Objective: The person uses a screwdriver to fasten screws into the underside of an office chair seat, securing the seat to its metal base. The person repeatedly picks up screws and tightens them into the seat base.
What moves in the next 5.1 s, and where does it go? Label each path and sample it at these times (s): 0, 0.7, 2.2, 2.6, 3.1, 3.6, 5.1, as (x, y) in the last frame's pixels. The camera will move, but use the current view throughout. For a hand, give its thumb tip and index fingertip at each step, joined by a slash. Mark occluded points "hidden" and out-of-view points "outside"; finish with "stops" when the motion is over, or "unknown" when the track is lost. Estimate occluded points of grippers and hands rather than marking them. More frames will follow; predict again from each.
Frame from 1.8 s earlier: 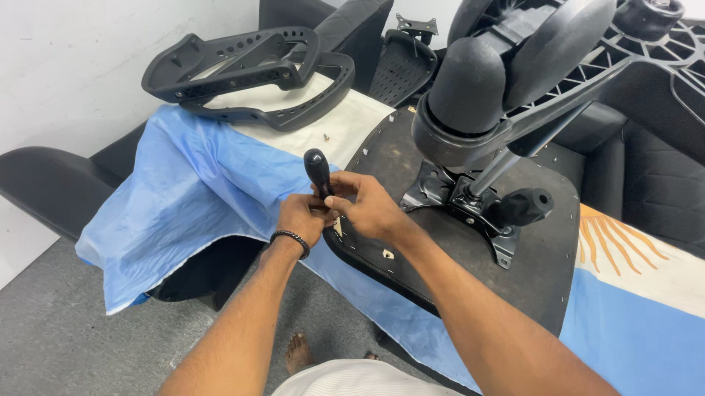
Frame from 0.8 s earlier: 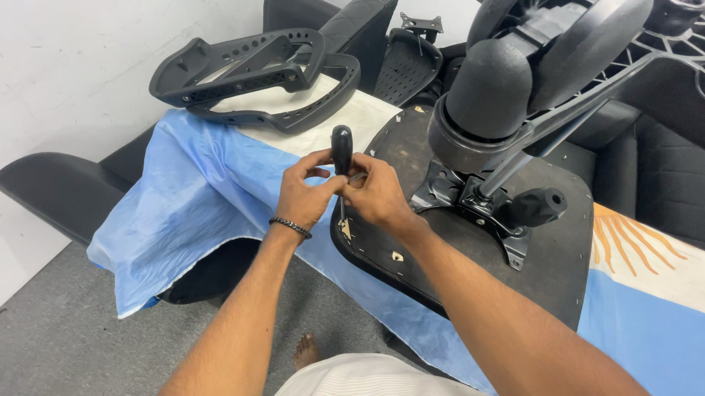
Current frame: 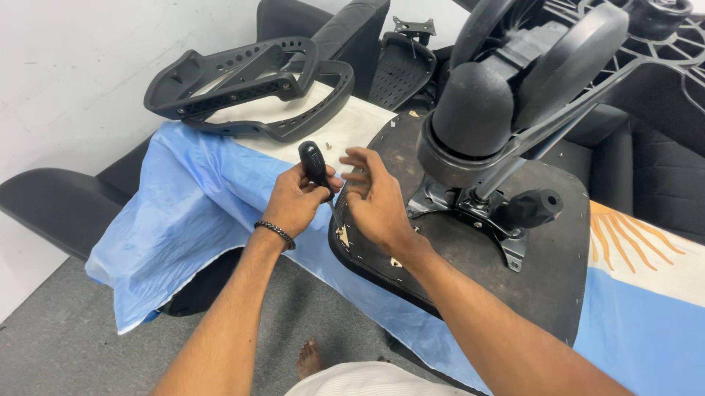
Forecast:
black-handled screwdriver: (321, 179) (350, 183) (355, 217) (347, 210) (336, 206) (337, 213) (344, 221)
left hand: (327, 191)/(333, 173) (358, 207)/(356, 200) (343, 238)/(338, 223) (339, 235)/(341, 222) stops
right hand: (353, 193)/(346, 147) (334, 185)/(343, 169) (367, 221)/(392, 209) (365, 217)/(361, 193) (352, 216)/(347, 191) (350, 222)/(351, 195) (358, 229)/(360, 207)

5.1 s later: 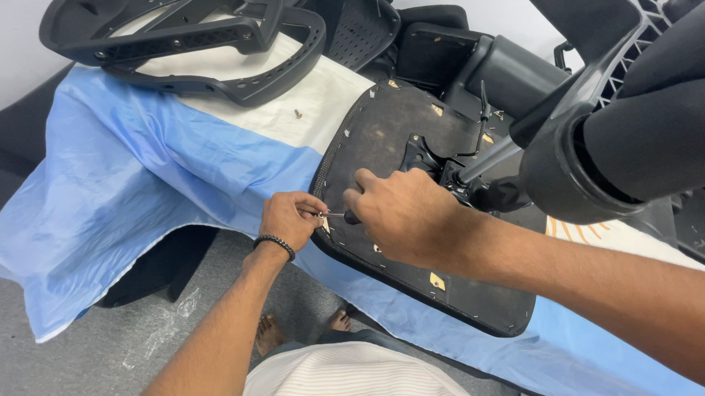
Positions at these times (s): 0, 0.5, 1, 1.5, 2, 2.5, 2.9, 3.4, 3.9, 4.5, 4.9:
black-handled screwdriver: (351, 217) (355, 212) (353, 216) (353, 212) (356, 209) (358, 204) (357, 211) (354, 214) (355, 213) (353, 210) (349, 210)
right hand: (369, 227)/(370, 202) (375, 215)/(374, 199) (372, 232)/(375, 205) (373, 215)/(371, 198) (373, 214)/(373, 195) (369, 210)/(377, 190) (384, 217)/(373, 189) (384, 216)/(369, 191) (375, 229)/(372, 190) (369, 218)/(375, 195) (359, 221)/(364, 190)

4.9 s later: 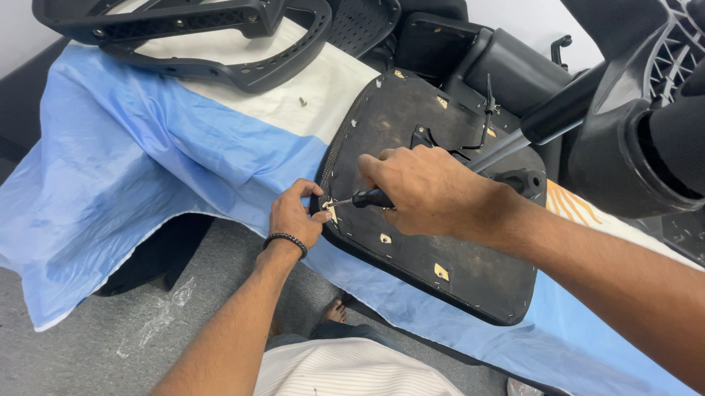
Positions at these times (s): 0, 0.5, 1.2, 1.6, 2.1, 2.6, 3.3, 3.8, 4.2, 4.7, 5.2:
black-handled screwdriver: (363, 199) (366, 198) (361, 189) (366, 188) (363, 184) (358, 185) (354, 179) (358, 185) (360, 178) (358, 176) (359, 168)
left hand: (329, 215)/(320, 196) (330, 217)/(321, 198) (330, 216)/(322, 198) (332, 216)/(322, 197) (332, 215)/(323, 196) (332, 216)/(324, 196) (332, 214)/(322, 194) (331, 216)/(323, 196) (341, 203)/(334, 201) (337, 207)/(337, 193) (340, 196)/(345, 195)
right hand: (374, 211)/(379, 179) (392, 207)/(386, 180) (366, 194)/(389, 176) (401, 187)/(386, 166) (385, 184)/(403, 161) (372, 181)/(398, 156) (353, 162)/(373, 158) (363, 167)/(399, 165) (358, 164)/(388, 152) (358, 160)/(392, 162) (361, 152)/(383, 130)

